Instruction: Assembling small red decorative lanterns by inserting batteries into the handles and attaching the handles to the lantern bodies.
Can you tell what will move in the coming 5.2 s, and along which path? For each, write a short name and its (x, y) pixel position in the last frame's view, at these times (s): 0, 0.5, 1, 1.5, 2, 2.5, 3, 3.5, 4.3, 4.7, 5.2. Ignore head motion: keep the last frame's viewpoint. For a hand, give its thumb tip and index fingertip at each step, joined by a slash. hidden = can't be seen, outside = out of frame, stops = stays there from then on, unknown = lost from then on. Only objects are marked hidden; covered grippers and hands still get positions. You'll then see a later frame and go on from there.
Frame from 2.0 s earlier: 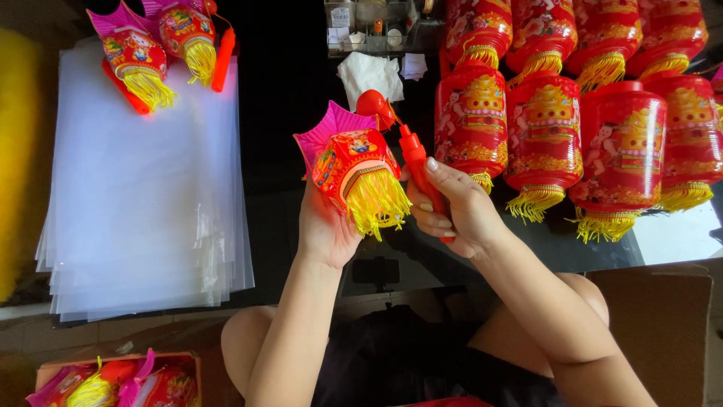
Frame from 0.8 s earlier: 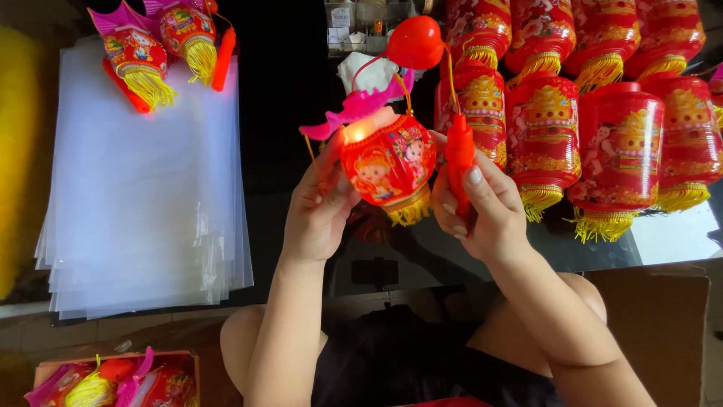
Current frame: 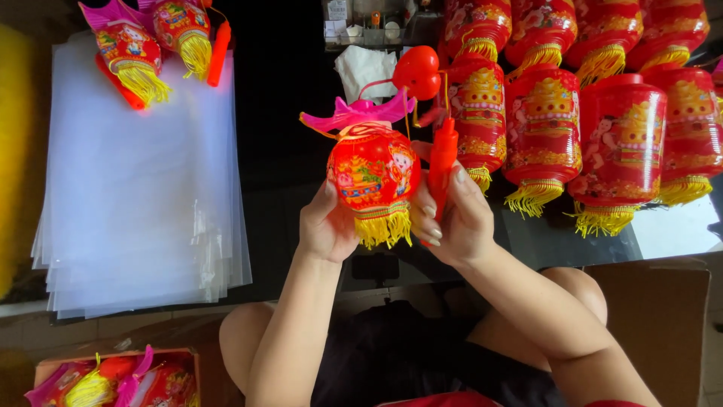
small red lantern with pink roof and yellow tassel: (373, 167) (385, 163) (375, 167) (368, 171) (372, 176) (387, 176) (383, 182) (382, 181) (392, 189) (358, 188) (354, 160)
red plastic lantern handle: (442, 167) (455, 165) (454, 175) (445, 179) (452, 168) (460, 154) (456, 159) (456, 156) (476, 141) (484, 151) (455, 155)
left hand: (333, 182)/(360, 154) (339, 183)/(361, 150) (354, 210)/(351, 139) (379, 224)/(364, 153) (363, 216)/(361, 151) (387, 198)/(344, 139) (390, 216)/(370, 199) (395, 218)/(370, 199) (403, 223)/(349, 155) (331, 203)/(359, 168) (307, 142)/(357, 138)
right hand: (457, 172)/(419, 146) (471, 168)/(431, 138) (463, 187)/(425, 151) (454, 193)/(415, 170) (463, 180)/(426, 159) (471, 165)/(441, 147) (451, 176)/(445, 137) (458, 177)/(446, 137) (485, 156)/(461, 129) (493, 159)/(457, 128) (463, 158)/(428, 141)

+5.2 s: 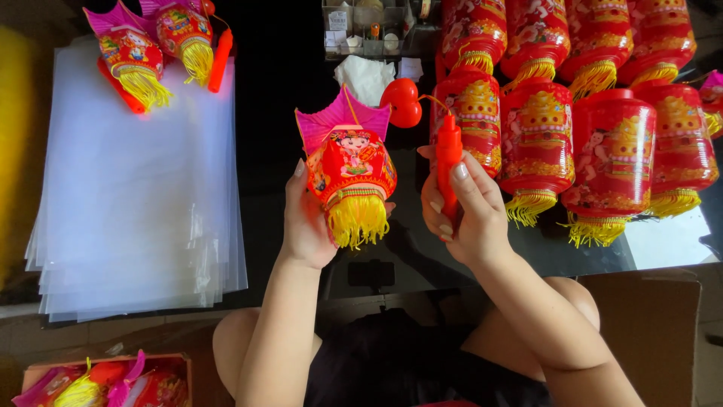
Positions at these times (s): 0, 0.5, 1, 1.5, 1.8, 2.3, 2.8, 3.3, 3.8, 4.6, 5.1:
small red lantern with pink roof and yellow tassel: (350, 167) (368, 174) (366, 167) (360, 160) (323, 183) (276, 217) stops
red plastic lantern handle: (450, 164) (453, 161) (456, 160) (446, 166) (417, 162) (387, 194) (379, 188) (366, 179) (372, 181) (383, 178) (386, 174)
left hand: (305, 149)/(354, 147) (342, 187)/(356, 160) (381, 212)/(355, 150) (380, 194)/(353, 144) (346, 201)/(297, 176) (370, 174)/(374, 160) (354, 171)/(360, 156) (323, 163)/(338, 150) (326, 166)/(343, 151) (324, 163)/(344, 149) (317, 163)/(337, 151)
right hand: (457, 167)/(424, 150) (460, 164)/(428, 144) (463, 161)/(433, 139) (450, 157)/(424, 139) (413, 173)/(407, 145) (391, 185)/(376, 200) (380, 205)/(382, 183) (398, 185)/(392, 190) (398, 185)/(387, 194) (394, 192)/(388, 177) (406, 186)/(404, 165)

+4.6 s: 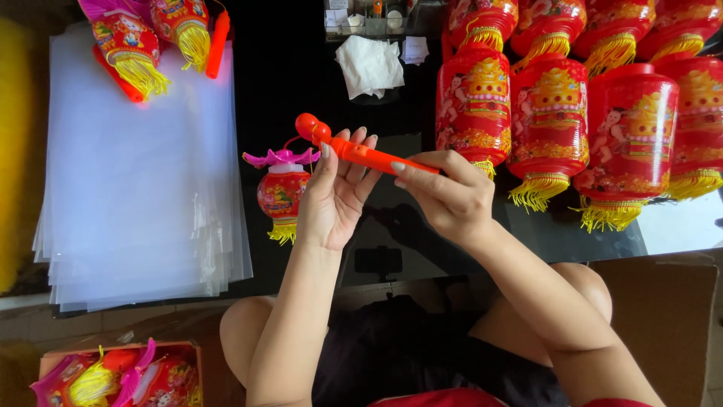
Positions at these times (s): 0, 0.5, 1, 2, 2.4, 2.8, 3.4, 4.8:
red plastic lantern handle: (386, 163) (390, 158) (375, 231) (392, 212) (392, 199) (390, 195) (390, 179) (418, 171)
blue and white battery: hidden (335, 151) (354, 185) (353, 184) (355, 180) (362, 180) (381, 169) (355, 217)
blue and white battery: hidden hidden hidden (359, 207) (371, 188) (374, 187) (393, 165) (406, 181)
left hand: (325, 148)/(346, 132) (317, 148)/(338, 135) (335, 159)/(357, 161) (329, 155)/(352, 159) (336, 154)/(361, 157) (339, 159)/(365, 155) (340, 150)/(358, 144) (362, 159)/(366, 146)
right hand: (398, 177)/(392, 161) (410, 170)/(408, 148) (396, 258)/(383, 247) (377, 223)/(372, 208) (372, 198)/(374, 181) (380, 196)/(387, 186) (405, 186)/(407, 176) (426, 182)/(434, 164)

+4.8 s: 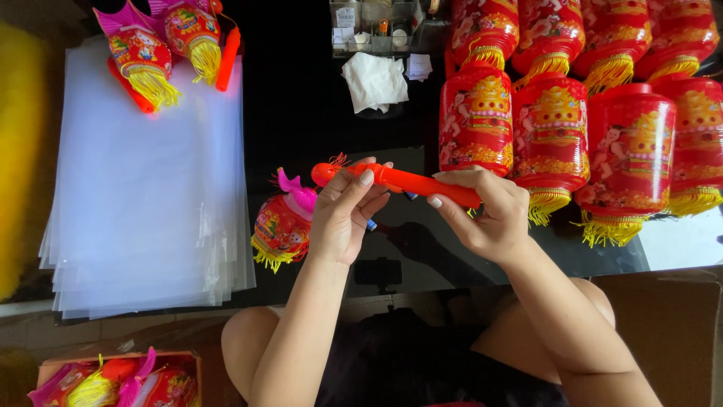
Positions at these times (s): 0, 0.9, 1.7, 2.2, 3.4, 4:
red plastic lantern handle: (423, 185) (412, 183) (410, 185) (422, 192) (415, 190) (389, 199)
blue and white battery: (369, 224) (369, 224) (369, 224) (369, 224) (369, 224) (347, 222)
left hand: (368, 172)/(372, 161) (367, 175)/(365, 157) (370, 178)/(368, 159) (371, 179)/(369, 160) (370, 178)/(367, 160) (333, 172)/(336, 155)
right hand: (431, 197)/(439, 179) (429, 199)/(434, 186) (428, 202)/(432, 189) (429, 199)/(436, 181) (422, 203)/(428, 180) (354, 248)/(350, 232)

